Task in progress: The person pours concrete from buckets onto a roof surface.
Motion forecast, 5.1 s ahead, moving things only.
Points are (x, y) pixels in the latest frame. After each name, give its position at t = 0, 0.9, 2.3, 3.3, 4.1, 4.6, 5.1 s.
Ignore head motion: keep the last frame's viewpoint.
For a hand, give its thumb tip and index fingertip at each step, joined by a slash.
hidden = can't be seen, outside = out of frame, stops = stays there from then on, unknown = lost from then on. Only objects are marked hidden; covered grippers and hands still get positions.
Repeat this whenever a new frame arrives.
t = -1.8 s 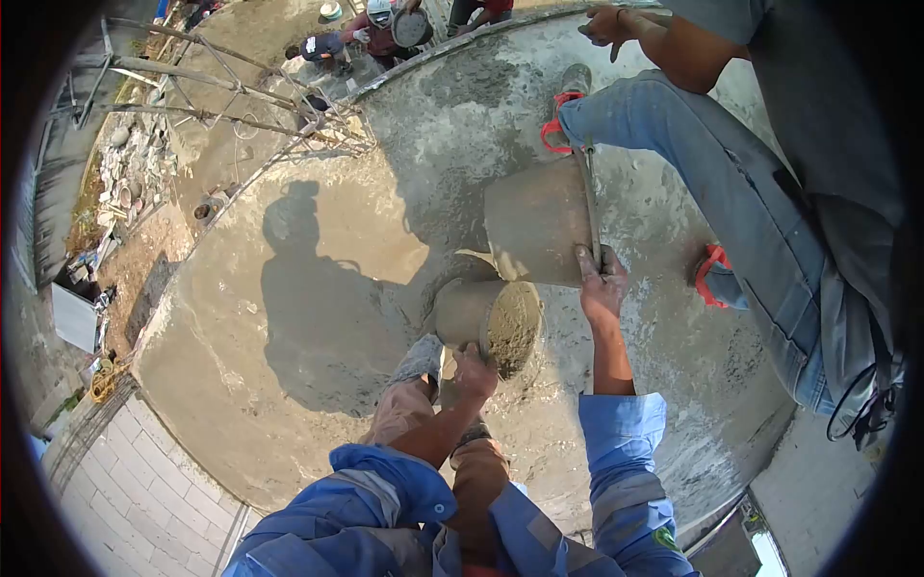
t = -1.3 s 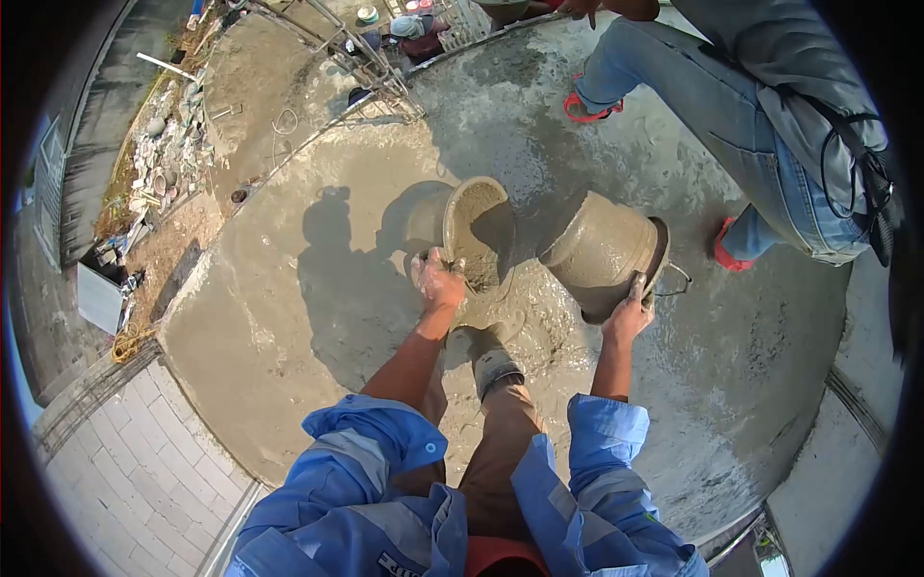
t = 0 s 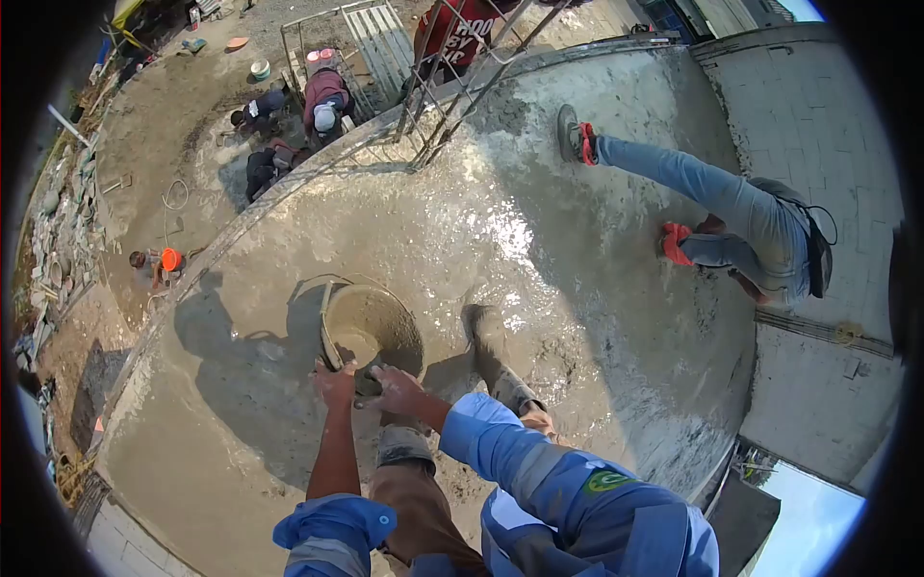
cement-coated bucket (base of nested stack): (364, 335) (398, 320) (404, 317) (383, 333) (353, 358) (369, 342) (399, 340)
cement-coated bucket: (371, 332) (402, 317) (408, 317) (399, 328) hidden hidden hidden
cement-coated bucket: hidden hidden (557, 318) (551, 319) (398, 339) (377, 339) (403, 343)
left hand: (353, 363)/(319, 362) (385, 333)/(345, 330) (392, 325)/(352, 323) (399, 344)/(354, 342) (385, 381)/(380, 363) (351, 353)/(325, 363) (380, 346)/(352, 349)
right hand: (367, 407)/(376, 370) (574, 225)/(579, 229) (569, 316)/(576, 306) (548, 304)/(563, 302) (394, 378)/(401, 351) (362, 390)/(365, 363) (570, 310)/(578, 308)

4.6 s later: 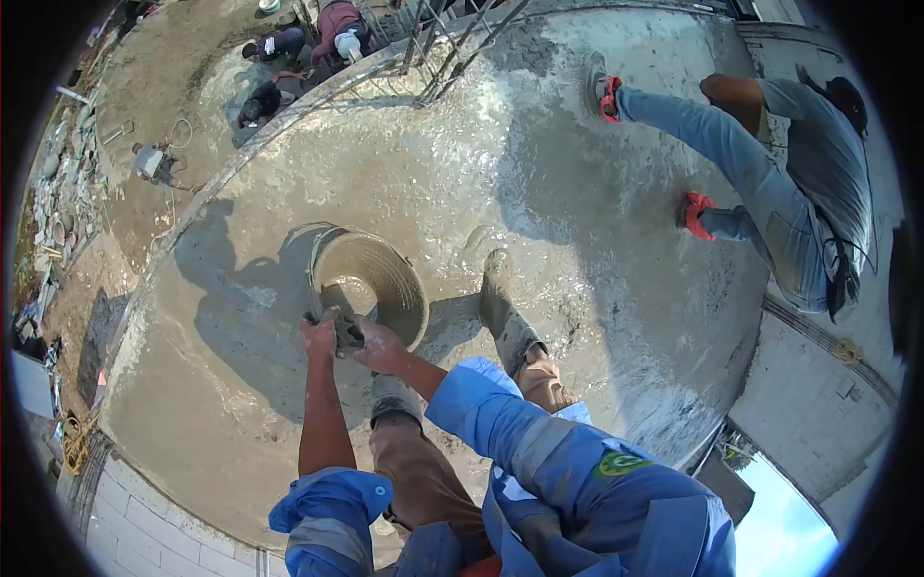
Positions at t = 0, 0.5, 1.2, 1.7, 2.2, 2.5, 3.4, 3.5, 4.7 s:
cement-coated bucket (base of nested stack): (361, 293) (395, 289) (413, 287) (418, 283) (421, 273) (422, 274) (373, 270) (382, 265) (423, 254)
cement-coated bucket: (370, 290) (399, 292) (416, 290) (422, 285) (425, 274) (428, 275) hidden hidden hidden
bucket with yellow wire handle: hidden hidden hidden hidden (619, 233) (604, 232) (416, 259) (400, 261) (431, 251)
left hand: (340, 306)/(314, 314) (373, 297)/(344, 298) (394, 294)/(355, 295) (401, 290)/(359, 288) (403, 275)/(364, 279) (407, 276)/(365, 277) (365, 269)/(325, 278) (359, 270)/(318, 268) (413, 250)/(358, 244)
right hand: (351, 345)/(355, 315) (582, 274)/(591, 272) (580, 265)/(583, 263) (590, 206)/(594, 204) (640, 203)/(655, 188) (567, 255)/(577, 247) (411, 308)/(419, 293) (378, 306)/(387, 288) (601, 228)/(604, 228)

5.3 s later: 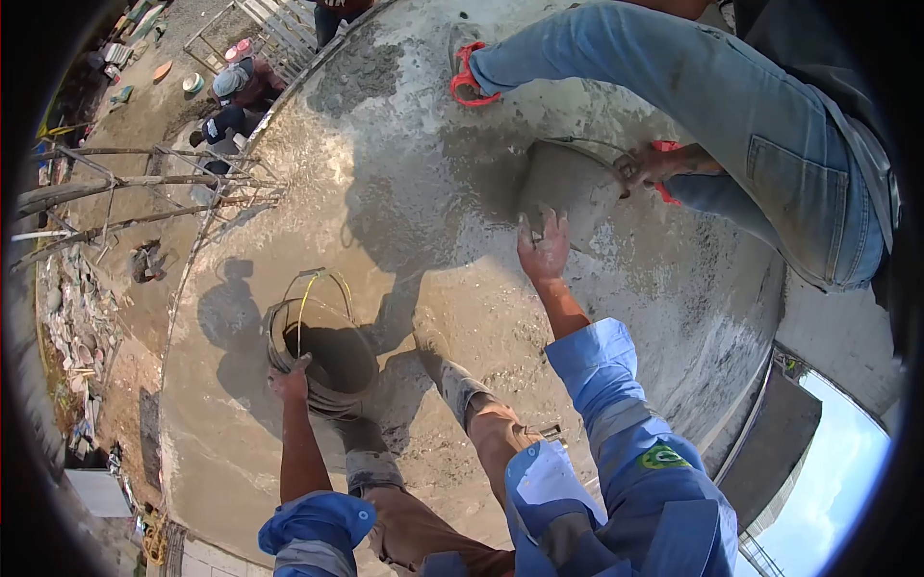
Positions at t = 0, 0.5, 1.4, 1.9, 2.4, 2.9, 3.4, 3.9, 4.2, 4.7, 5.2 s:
cement-coated bucket (base of nested stack): (323, 358) (324, 358) (315, 348) (330, 353) (331, 345) (332, 353) (336, 350) (337, 356) (338, 359) (323, 379) (307, 391)
cement-coated bucket: (570, 195) (499, 249) (295, 367) (330, 355) (329, 342) (329, 361) (345, 357) (345, 356) (341, 364) hidden hidden
reddish bucket with yellow handle: hidden hidden hidden (736, 291) (736, 291) (736, 291) (475, 336) (483, 326) (477, 324) (452, 347) (333, 403)
left hand: (309, 358)/(268, 365) (309, 356)/(269, 367) (281, 358)/(264, 359) (322, 358)/(274, 353) (300, 334)/(263, 360) (313, 346)/(271, 363) (326, 347)/(278, 358) (330, 354)/(281, 362) (336, 367)/(287, 375) (331, 399)/(287, 402) (303, 423)/(275, 421)
right hand: (522, 222)/(542, 202) (467, 298)/(476, 279) (311, 405)/(311, 393) (359, 394)/(363, 371) (488, 311)/(499, 299) (474, 303)/(482, 291) (483, 297)/(506, 266) (457, 358)/(483, 334) (454, 346)/(475, 324) (458, 375)/(471, 359) (324, 434)/(330, 421)

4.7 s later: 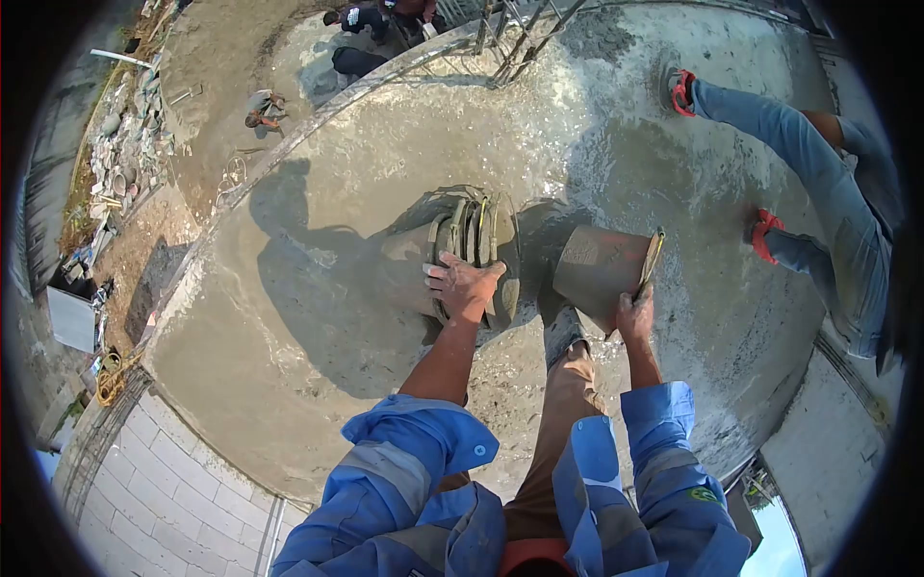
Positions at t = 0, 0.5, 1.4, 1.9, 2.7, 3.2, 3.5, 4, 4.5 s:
cement-coated bucket (base of nested stack): (450, 263) (431, 266) (459, 241) (373, 209) (191, 194) (110, 199) (122, 202) (149, 210) (149, 210)
reddish bucket with yellow handle: (606, 277) (518, 268) (517, 216) (411, 200) (137, 192) (37, 259) (40, 284) hidden hidden
left hand: (499, 269)/(437, 256) (461, 280)/(410, 271) (458, 249)/(416, 252) (326, 215)/(313, 216) (123, 215)/(134, 223) (51, 246)/(63, 255) (69, 253)/(77, 257) (216, 330)/(228, 343) (170, 263)/(179, 268)
right hand: (627, 293)/(639, 285) (491, 296)/(505, 285) (487, 252)/(499, 240) (338, 231)/(361, 214) (126, 216)/(135, 203) (53, 240)/(55, 225) (100, 216)/(103, 191) (291, 199)/(322, 168) (188, 214)/(208, 193)

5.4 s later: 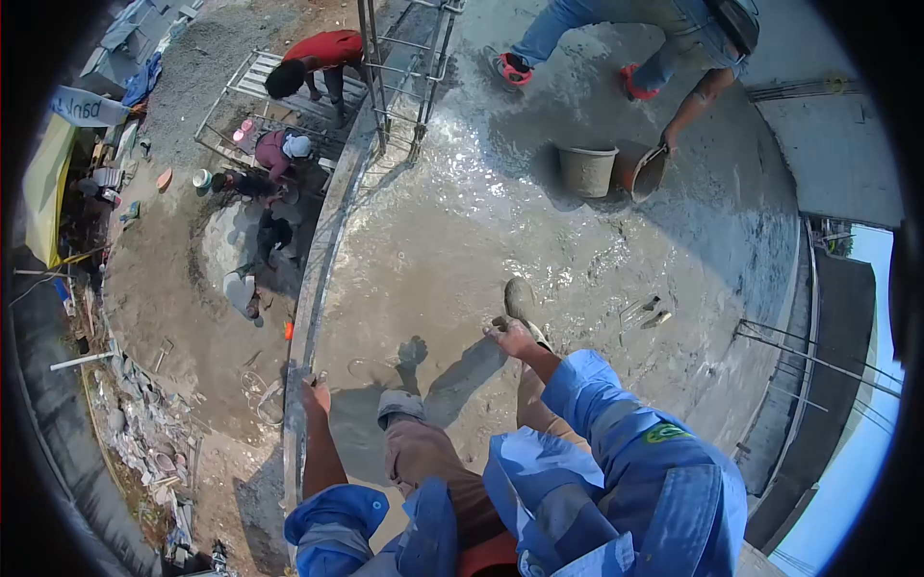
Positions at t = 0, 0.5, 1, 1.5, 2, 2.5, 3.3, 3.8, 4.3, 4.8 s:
cement-coated bucket with wire handle: (586, 170) (586, 170) (586, 170) (583, 155) (569, 186) (638, 219) (622, 306) (579, 388) (501, 365) (394, 455)
orange bucket with yellow handle: (640, 170) (640, 170) (640, 170) (633, 163) (660, 210) (656, 203) (604, 285) (557, 355) (476, 342) (377, 435)
left hand: (322, 372)/(315, 375) (511, 289)/(490, 292) (552, 172)/(534, 187) (545, 166)/(546, 175) (534, 207)/(521, 206) (593, 221)/(577, 226) (538, 316)/(523, 308) (508, 371)/(500, 364) (424, 378)/(421, 375) (341, 477)/(345, 480)
right hand: (486, 331)/(495, 324) (609, 292)/(609, 298) (619, 199)/(619, 207) (614, 161)/(621, 166) (675, 215)/(678, 220) (655, 233)/(659, 228) (561, 346)/(560, 316) (521, 420)/(511, 393) (569, 385)/(570, 359) (712, 266)/(708, 244)

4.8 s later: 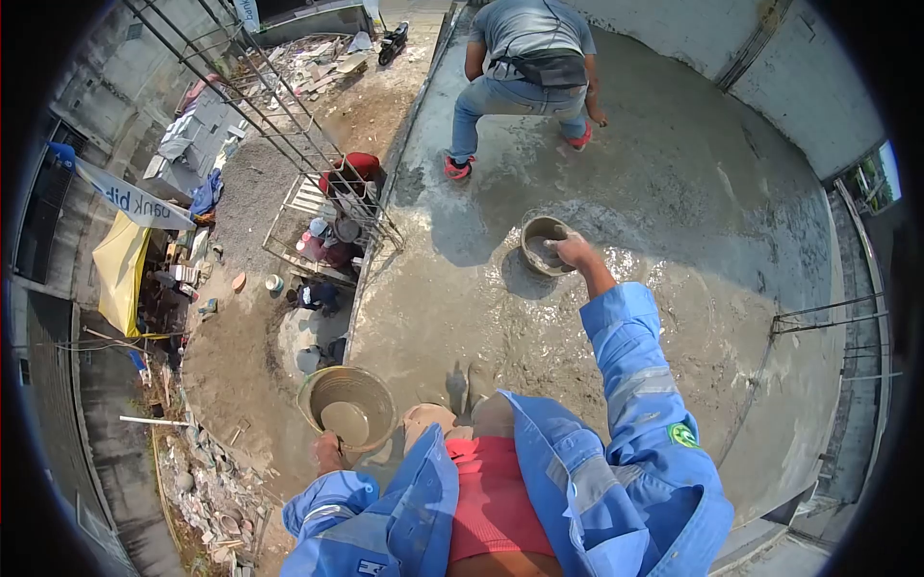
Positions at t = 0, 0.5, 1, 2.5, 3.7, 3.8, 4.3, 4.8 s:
cement-coated bucket with wire handle: (348, 408) (337, 440) (374, 368) (385, 382) (409, 379) (418, 380) (449, 372) (446, 366)
orange bucket with yellow handle: (348, 405) (339, 439) (372, 375) (393, 371) hidden hidden hidden hidden
cement-coated bucket: (546, 244) (546, 244) (546, 244) (402, 347) (411, 377) (412, 376) (441, 358) (443, 360)
left hand: (325, 436)/(330, 443) (314, 469)/(323, 471) (356, 406)/(361, 410) (404, 387)/(404, 398) (392, 394)/(402, 398) (395, 388)/(403, 394) (419, 357)/(421, 362) (398, 352)/(396, 357)
right hand: (546, 245)/(554, 233) (495, 277)/(505, 271) (536, 306)/(547, 305) (411, 377)/(415, 370) (431, 413)/(438, 408) (482, 431)/(485, 432) (464, 532)/(468, 538) (477, 535)/(480, 534)

